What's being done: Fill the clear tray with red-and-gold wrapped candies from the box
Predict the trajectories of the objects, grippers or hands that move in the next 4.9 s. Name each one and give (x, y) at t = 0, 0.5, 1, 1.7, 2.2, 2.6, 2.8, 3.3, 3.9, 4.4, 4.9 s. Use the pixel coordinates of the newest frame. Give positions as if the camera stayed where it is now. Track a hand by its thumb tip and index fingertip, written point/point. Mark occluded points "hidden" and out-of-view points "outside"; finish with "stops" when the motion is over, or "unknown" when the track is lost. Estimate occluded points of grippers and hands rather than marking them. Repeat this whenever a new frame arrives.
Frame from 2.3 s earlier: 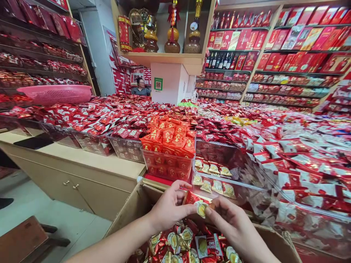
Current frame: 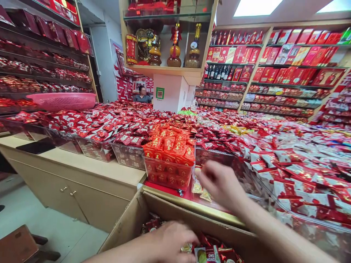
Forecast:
handful of red-and-gold candies: hidden hidden (185, 231) (187, 213) (188, 214) (187, 211) (185, 210) (185, 212) (185, 210) (185, 209) (191, 218)
red-and-gold wrapped candy: hidden hidden hidden (205, 236) (209, 222) (223, 159) (214, 159) hidden hidden hidden hidden
left hand: (192, 262)/(200, 248) outside (184, 248)/(185, 243) (198, 225)/(196, 225) (201, 222)/(204, 215) (195, 210)/(191, 212) (195, 212)/(190, 213) (194, 213)/(191, 214) (194, 213)/(191, 216) (194, 214)/(191, 216) (201, 231)/(200, 217)
right hand: (196, 174)/(201, 182) outside outside (211, 224)/(211, 230) (214, 222)/(214, 217) (226, 160)/(229, 154) (214, 157)/(214, 158) (198, 167)/(199, 165) (199, 167)/(199, 166) (198, 160)/(199, 160) (203, 230)/(199, 223)

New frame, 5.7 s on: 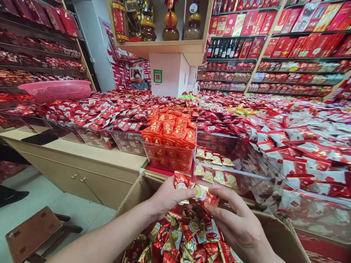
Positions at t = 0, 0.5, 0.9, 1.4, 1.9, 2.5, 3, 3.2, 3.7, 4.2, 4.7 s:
handful of red-and-gold candies: (182, 187) (180, 186) (185, 190) (176, 179) (179, 183) (179, 180) (183, 185) (185, 186) (180, 182) (177, 185) (178, 185)
red-and-gold wrapped candy: (203, 196) (202, 193) (202, 198) (219, 148) hidden hidden hidden hidden hidden hidden hidden
left hand: (199, 190)/(198, 186) (196, 188)/(193, 182) (201, 197)/(198, 186) (189, 183)/(185, 180) (188, 190)/(189, 184) (189, 187)/(187, 186) (194, 195)/(193, 189) (193, 189)/(194, 188) (194, 185)/(192, 190) (193, 185)/(190, 191) (191, 187)/(189, 190)
right hand: (216, 211)/(204, 204) (214, 203)/(214, 188) (202, 212)/(206, 190) (220, 158)/(221, 154) (217, 159)/(215, 154) (213, 155)/(215, 152) (194, 183)/(194, 186) (201, 176)/(202, 181) (196, 192)/(188, 181) (229, 147)/(227, 149) (232, 165)/(229, 163)

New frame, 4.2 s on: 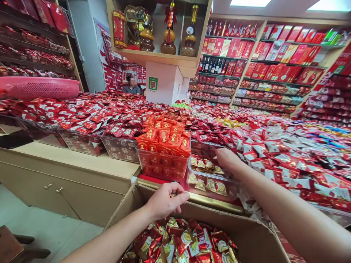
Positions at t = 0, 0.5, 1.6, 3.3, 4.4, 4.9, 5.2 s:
handful of red-and-gold candies: (174, 194) (175, 195) (193, 200) hidden hidden hidden hidden
left hand: (190, 195)/(186, 200) (189, 197)/(186, 200) (198, 210)/(202, 210) (182, 190)/(184, 188) (185, 200)/(189, 199) (196, 239)/(203, 238) outside/(206, 240)
right hand: (221, 156)/(219, 158) (223, 173)/(221, 171) (208, 200)/(205, 203) (204, 163)/(206, 163) unknown

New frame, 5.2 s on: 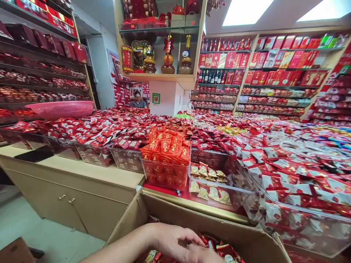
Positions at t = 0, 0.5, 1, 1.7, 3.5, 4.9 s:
handful of red-and-gold candies: hidden (188, 222) (186, 222) (187, 221) (182, 218) (187, 214)
red-and-gold wrapped candy: hidden (208, 226) (206, 218) (206, 215) (203, 172) hidden
left hand: outside/(207, 250) (200, 230)/(203, 212) (200, 221)/(198, 209) (199, 214)/(196, 209) (187, 203)/(189, 202) (200, 235)/(197, 201)

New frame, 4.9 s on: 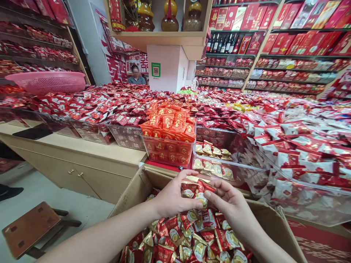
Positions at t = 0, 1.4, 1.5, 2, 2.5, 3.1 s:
handful of red-and-gold candies: (189, 188) (177, 164) (180, 163) (205, 128) hidden hidden
red-and-gold wrapped candy: (205, 193) (204, 147) (205, 147) hidden hidden hidden
left hand: (203, 207)/(199, 177) (181, 170)/(180, 159) (182, 170)/(180, 157) (207, 135)/(205, 125) (215, 154)/(221, 148) (191, 231)/(204, 226)
right hand: (206, 193)/(206, 189) (198, 168)/(201, 164) (199, 167)/(202, 163) (210, 135)/(206, 134) (206, 145)/(206, 145) (200, 168)/(205, 168)

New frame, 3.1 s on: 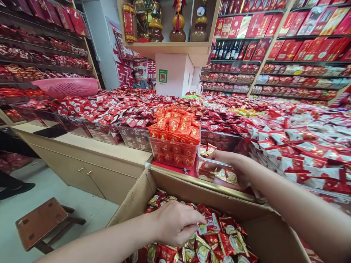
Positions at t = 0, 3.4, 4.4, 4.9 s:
left hand: (195, 228)/(207, 225) (186, 242)/(187, 242) (184, 244)/(187, 241) (182, 244)/(184, 240)
right hand: (204, 169)/(210, 170) (213, 176)/(212, 170) (214, 174)/(215, 173) unknown

